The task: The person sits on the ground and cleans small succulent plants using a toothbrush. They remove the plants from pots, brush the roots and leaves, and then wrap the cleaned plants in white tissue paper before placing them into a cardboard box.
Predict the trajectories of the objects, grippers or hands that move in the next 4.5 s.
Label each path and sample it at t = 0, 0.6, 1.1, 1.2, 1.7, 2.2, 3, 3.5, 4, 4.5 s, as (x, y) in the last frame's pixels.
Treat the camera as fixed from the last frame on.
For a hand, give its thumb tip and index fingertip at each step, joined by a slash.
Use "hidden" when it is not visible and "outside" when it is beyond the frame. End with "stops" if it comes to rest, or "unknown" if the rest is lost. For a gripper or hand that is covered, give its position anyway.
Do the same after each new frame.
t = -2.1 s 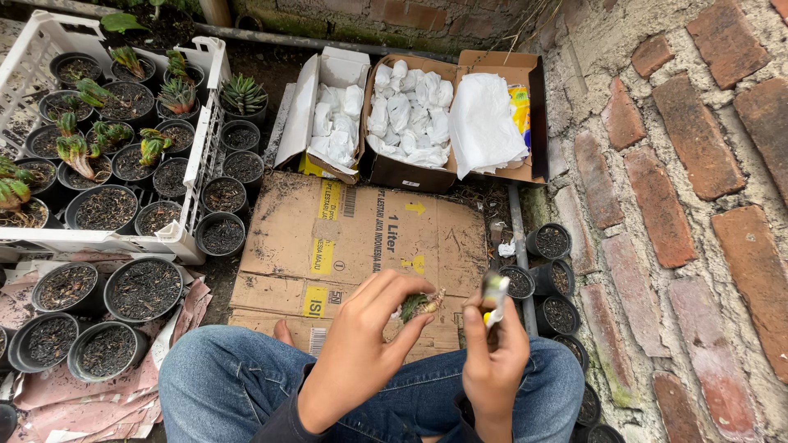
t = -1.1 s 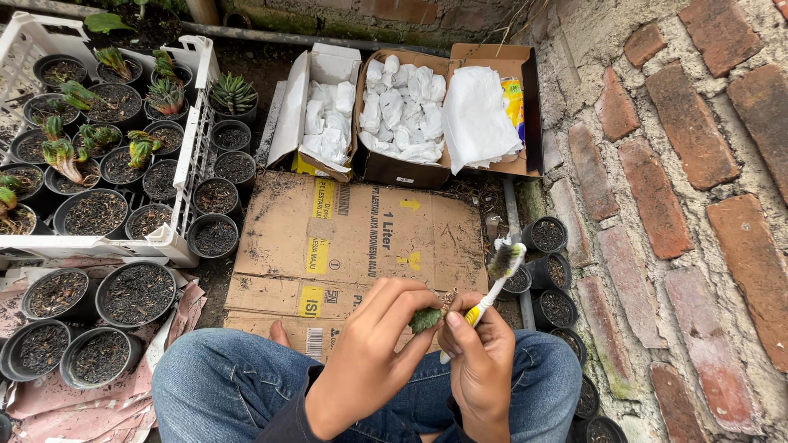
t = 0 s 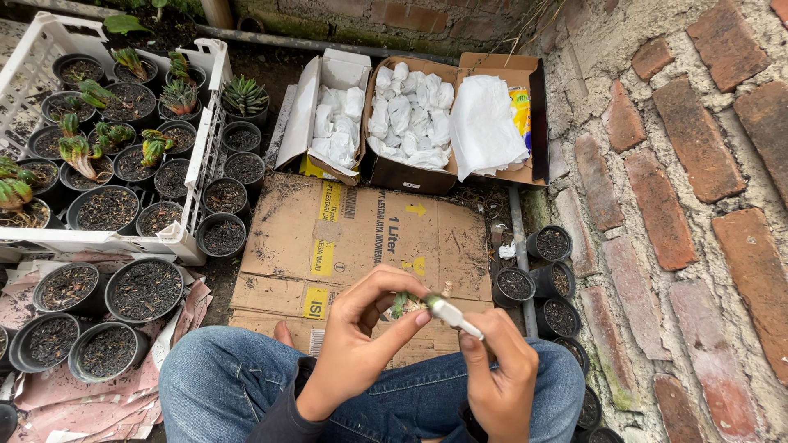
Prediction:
small green succulent with bare root: (404, 303) (426, 295) (426, 293) (432, 291) (385, 266) (391, 275) (397, 252) (394, 265) (402, 281) (405, 288)
white and yellow toothbrush: (470, 327) (483, 320) (484, 320) (483, 327) (422, 290) (444, 286) (455, 259) (444, 288) (450, 293) (462, 297)
left hand: (428, 312)/(426, 296) (406, 328)/(424, 311) (417, 325)/(428, 311) (413, 316)/(424, 301) (392, 273)/(389, 255) (390, 279)/(399, 268) (398, 261)/(402, 242) (397, 275)/(396, 251) (407, 288)/(405, 264) (411, 296)/(404, 272)
right hand: (466, 333)/(453, 327) (484, 326)/(477, 316) (483, 325)/(480, 311) (480, 336)/(472, 324) (418, 297)/(413, 293) (445, 271)/(423, 269) (457, 270)/(439, 272) (450, 295)/(441, 293) (456, 297)/(446, 293) (466, 299)/(456, 299)

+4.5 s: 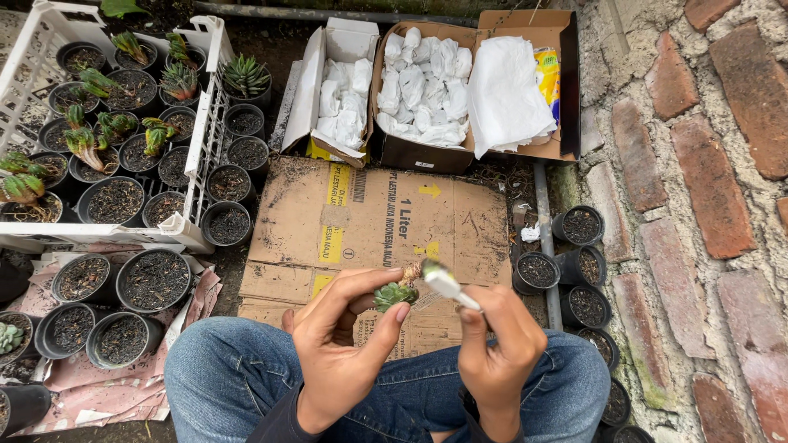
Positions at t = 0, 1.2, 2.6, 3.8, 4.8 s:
small green succulent with bare root: (396, 293) (395, 268) (395, 286) (400, 274) (403, 285)
white and yellow toothbrush: (465, 299) (440, 301) (451, 296) (454, 300) (465, 301)
left hand: (404, 302)/(396, 275) (395, 287)/(397, 256) (394, 297)/(400, 278) (401, 290)/(402, 271) (398, 295)/(405, 281)
right hand: (468, 303)/(459, 299) (442, 307)/(425, 303) (456, 303)/(447, 297) (461, 307)/(440, 304) (475, 309)/(454, 295)

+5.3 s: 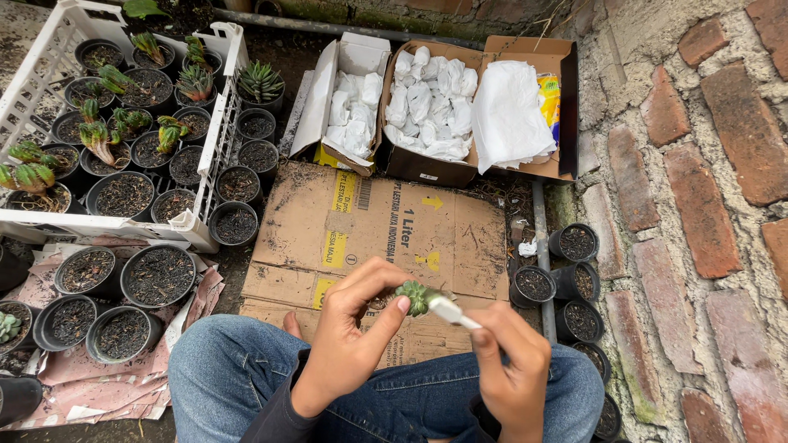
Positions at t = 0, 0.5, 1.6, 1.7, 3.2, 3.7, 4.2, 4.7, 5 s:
small green succulent with bare root: (414, 298) (417, 300) (416, 307) (414, 305) (465, 305) (441, 268) (436, 268) stops
white and yellow toothbrush: (469, 322) (473, 316) (478, 317) (472, 335) (502, 312) (465, 323) (461, 322) (467, 322) (490, 315)
left hand: (408, 295)/(419, 293) (414, 299)/(423, 299) (415, 306)/(424, 300) (412, 302)/(421, 296) (458, 335)/(448, 299) (423, 295)/(428, 305) (419, 299)/(423, 310) (424, 305)/(418, 318) (425, 306)/(417, 317)
right hand: (475, 329)/(457, 324) (482, 323)/(456, 322) (488, 322)/(460, 325) (480, 341)/(456, 338) (476, 310)/(471, 295) (476, 328)/(456, 338) (472, 329)/(452, 332) (480, 332)/(460, 335) (503, 328)/(477, 333)

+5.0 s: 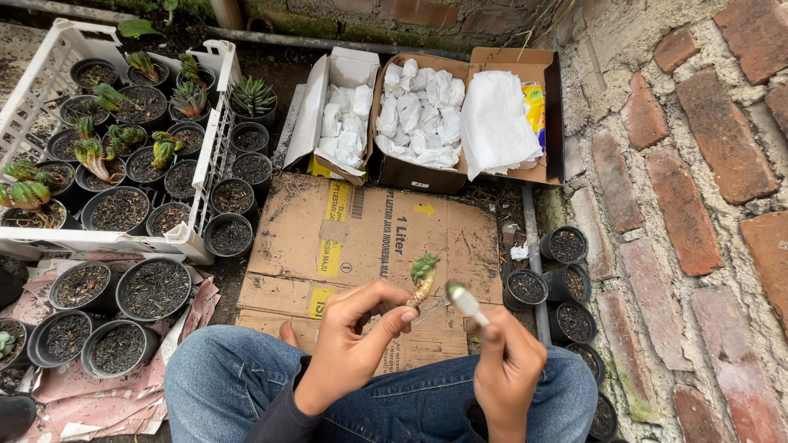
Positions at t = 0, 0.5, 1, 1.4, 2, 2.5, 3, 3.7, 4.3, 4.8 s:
small green succulent with bare root: (424, 274) (428, 291) (425, 289) (424, 287) (451, 317) (449, 321) (421, 286) (394, 263) (449, 197) (423, 183)
white and yellow toothbrush: (479, 316) (483, 335) (470, 339) (493, 309) (506, 336) (488, 334) (483, 306) (372, 319) (404, 318) (404, 318)
left hand: (414, 309)/(408, 320) (418, 324)/(412, 324) (415, 323)/(413, 317) (410, 319)/(406, 317) (434, 342)/(427, 351) (434, 345)/(432, 347) (406, 306)/(412, 313) (382, 287)/(394, 293) (438, 216)/(447, 219) (412, 198)/(421, 203)
right hand: (491, 329)/(467, 335) (494, 342)/(469, 348) (478, 346)/(456, 344) (509, 320)/(476, 330) (469, 322)/(473, 317) (466, 323)/(465, 328) (463, 307)/(461, 298) (380, 325)/(382, 317) (488, 192)/(489, 190) (477, 166)/(483, 158)

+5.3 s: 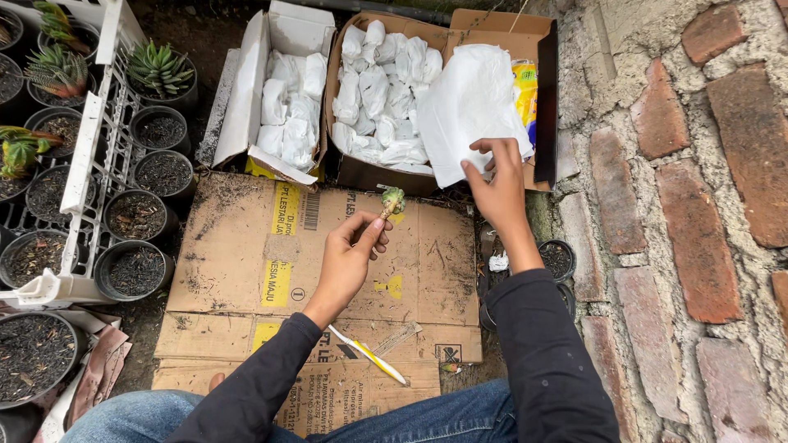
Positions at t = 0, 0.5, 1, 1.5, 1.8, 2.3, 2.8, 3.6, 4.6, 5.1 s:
small green succulent with bare root: (390, 202) (391, 203) (390, 197) (349, 198) (248, 270) (225, 253) (271, 258) (315, 276) (239, 326) (357, 307)
white tissue sheet: (470, 113) (481, 110) (481, 89) (493, 90) (419, 185) (345, 293) (324, 300) (365, 299) (348, 338) outside
left hand: (378, 223)/(389, 228) (381, 223)/(389, 227) (381, 218)/(389, 222) (341, 226)/(355, 229) (246, 298)/(260, 299) (227, 282)/(242, 285) (271, 280)/(274, 282) (303, 292)/(314, 300) (224, 337)/(233, 347) (339, 329)/(353, 337)
right hand: (468, 161)/(474, 148) (452, 179)/(454, 182) (521, 117)/(522, 116) (567, 121)/(563, 126) (384, 243)/(383, 242) (291, 265)/(293, 259) (355, 301)/(379, 299) (416, 308)/(427, 284) (431, 347)/(408, 310) outside/(353, 433)

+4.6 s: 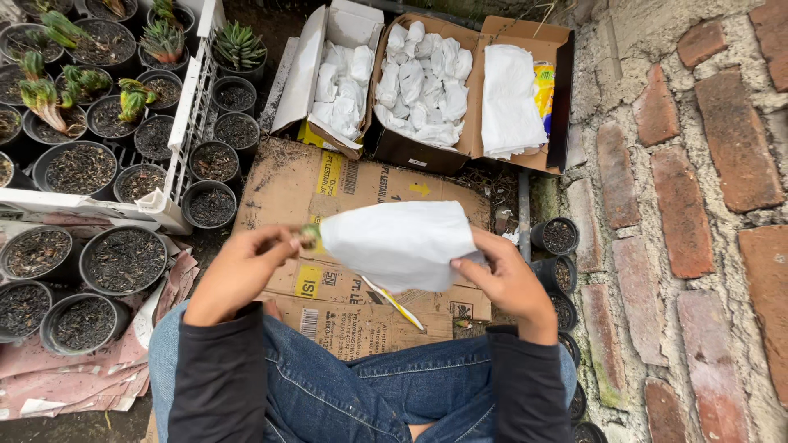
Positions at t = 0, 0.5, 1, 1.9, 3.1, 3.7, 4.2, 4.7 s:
small green succulent with bare root: (308, 236) (401, 228) (333, 208) (253, 185) (321, 194) (310, 212) (310, 213) (344, 180)
white and yellow toothbrush: (394, 303) (394, 303) (394, 303) (394, 303) (402, 321) (397, 330) stops
white tissue sheet: (396, 244) (400, 333) (368, 282) (363, 179) (366, 228) (364, 224) (360, 225) (367, 226)
left hand: (297, 242)/(301, 253) (386, 243)/(396, 253) (318, 224)/(328, 229) (256, 202)/(267, 203) (322, 206)/(331, 211) (310, 219)/(319, 223) (312, 221)/(322, 225) (342, 190)/(349, 194)
right hand: (458, 262)/(441, 234) (428, 322)/(399, 308) (436, 267)/(437, 269) (405, 183)/(407, 169) (429, 320)/(434, 315) (388, 251)/(409, 233) (391, 209)/(409, 190) (378, 217)/(388, 195)

